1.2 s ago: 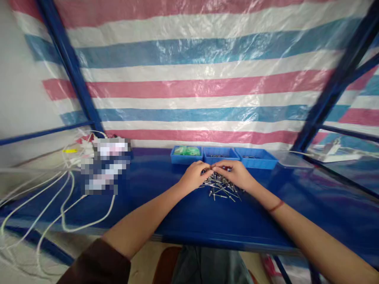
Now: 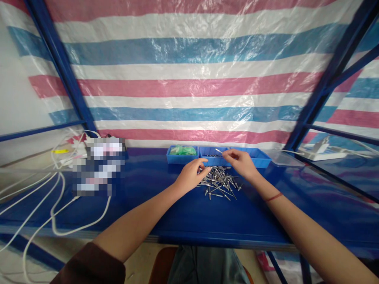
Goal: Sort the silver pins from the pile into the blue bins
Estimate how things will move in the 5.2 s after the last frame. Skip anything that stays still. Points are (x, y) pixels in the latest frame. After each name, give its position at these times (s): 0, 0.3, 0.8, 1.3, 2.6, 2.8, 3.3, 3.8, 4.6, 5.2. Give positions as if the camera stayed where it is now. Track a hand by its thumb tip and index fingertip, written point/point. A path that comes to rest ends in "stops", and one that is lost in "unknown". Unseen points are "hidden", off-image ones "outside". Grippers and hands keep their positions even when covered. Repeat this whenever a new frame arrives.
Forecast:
silver pin: hidden hidden hidden hidden (215, 156) (239, 146) hidden hidden hidden hidden
silver pin: hidden hidden hidden hidden hidden hidden hidden (207, 162) (210, 163) (235, 146)
left hand: (210, 169)/(209, 162) (221, 206)/(222, 192) (216, 185)/(215, 186) (216, 178)/(215, 173) (210, 170)/(209, 160) (216, 183)/(214, 176) (211, 175)/(210, 176) (206, 163)/(207, 162) (213, 169)/(214, 169) (216, 182)/(215, 173)
right hand: (224, 155)/(222, 157) (246, 151)/(248, 148) (220, 180)/(216, 180) (215, 166)/(213, 166) (223, 157)/(221, 159) (244, 150)/(243, 150) (227, 160)/(222, 159) (207, 171)/(207, 166) (211, 164)/(213, 166) (239, 150)/(238, 153)

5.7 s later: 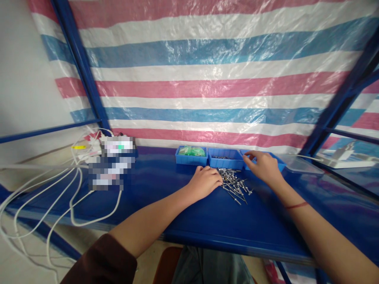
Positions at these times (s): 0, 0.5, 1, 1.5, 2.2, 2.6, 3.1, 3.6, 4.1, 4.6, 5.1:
silver pin: hidden hidden (221, 168) (221, 165) (220, 165) (231, 154) hidden hidden hidden hidden hidden
left hand: (223, 183)/(221, 185) (222, 181)/(220, 182) (218, 168)/(219, 170) (219, 166)/(220, 167) (219, 165)/(220, 166) (220, 170)/(219, 165) (225, 188)/(223, 186) (219, 171)/(221, 172) (218, 164)/(221, 165) (218, 167)/(220, 165) (221, 169)/(223, 168)
right hand: (245, 157)/(245, 156) (235, 164)/(231, 166) (224, 170)/(222, 168) (223, 170)/(221, 173) (221, 171)/(220, 174) (236, 155)/(235, 158) (252, 153)/(252, 152) (224, 175)/(221, 175) (220, 173)/(217, 171) (225, 163)/(224, 167) (223, 167)/(223, 168)

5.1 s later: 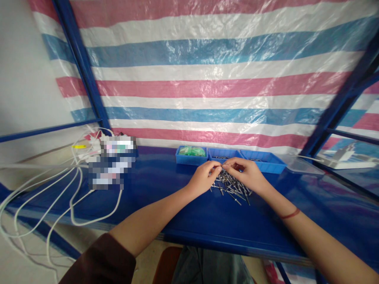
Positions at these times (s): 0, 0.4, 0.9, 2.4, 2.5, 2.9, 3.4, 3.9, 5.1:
left hand: (221, 169)/(223, 169) (221, 170)/(222, 170) (220, 168)/(219, 168) (227, 195)/(226, 195) (227, 192)/(226, 193) (224, 178)/(224, 179) (224, 171)/(222, 168) (220, 165)/(219, 166) (222, 171)/(223, 173)
right hand: (224, 167)/(224, 168) (227, 169)/(226, 171) (224, 172)/(223, 175) (231, 179)/(227, 182) (230, 182)/(227, 185) (226, 176)/(224, 179) (228, 172)/(224, 175) (226, 167)/(223, 169) (226, 172)/(225, 177)

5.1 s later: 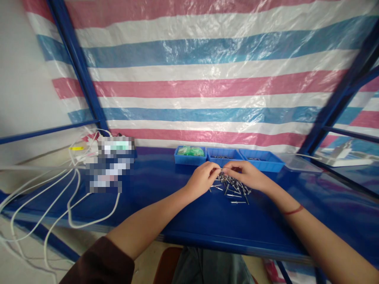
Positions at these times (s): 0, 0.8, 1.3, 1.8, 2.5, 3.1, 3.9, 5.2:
silver pin: (221, 169) (221, 166) (226, 157) hidden hidden hidden hidden hidden
left hand: (220, 171)/(221, 173) (220, 167)/(220, 167) (222, 172)/(221, 164) (237, 204)/(238, 202) (216, 165)/(219, 160) (219, 166)/(221, 166) (222, 168)/(224, 169) (223, 183)/(220, 184)
right hand: (224, 171)/(224, 176) (221, 171)/(218, 172) (234, 157)/(233, 157) (254, 151)/(256, 147) (220, 174)/(217, 174) (223, 165)/(221, 162) (223, 165)/(224, 166) (232, 166)/(228, 166)

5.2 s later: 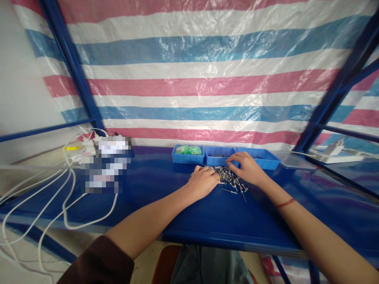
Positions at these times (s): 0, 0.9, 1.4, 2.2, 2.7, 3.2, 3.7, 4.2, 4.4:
left hand: (221, 181)/(218, 182) (220, 170)/(221, 173) (218, 169)/(218, 169) (224, 188)/(222, 190) (216, 168)/(218, 170) (219, 167)/(217, 165) (215, 162)/(214, 159) (214, 162)/(214, 161) (215, 165)/(215, 163)
right hand: (229, 164)/(225, 164) (219, 166)/(218, 167) (219, 166)/(220, 168) (243, 153)/(243, 152) (219, 170)/(217, 170) (220, 164)/(219, 164) (218, 165)/(219, 168) (220, 162)/(219, 161) (221, 163)/(219, 162)

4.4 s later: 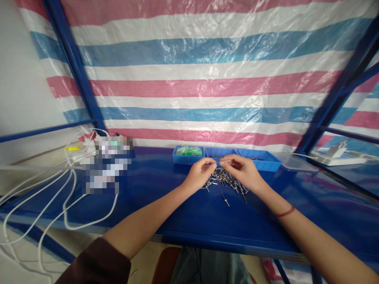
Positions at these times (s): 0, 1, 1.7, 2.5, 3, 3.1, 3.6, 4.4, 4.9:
silver pin: hidden hidden (219, 163) (219, 164) (235, 151) hidden hidden hidden hidden
left hand: (216, 166)/(216, 164) (221, 171)/(220, 173) (218, 165)/(219, 164) (218, 166)/(219, 165) (221, 180)/(221, 171) (222, 188)/(222, 178) (220, 183)/(218, 186) (214, 168)/(215, 169) (218, 170)/(220, 170)
right hand: (222, 164)/(220, 163) (220, 171)/(216, 169) (219, 169)/(217, 169) (217, 172)/(216, 175) (238, 154)/(236, 156) (249, 151)/(248, 153) (246, 155)/(245, 153) (221, 164)/(219, 165) (219, 167)/(221, 169)

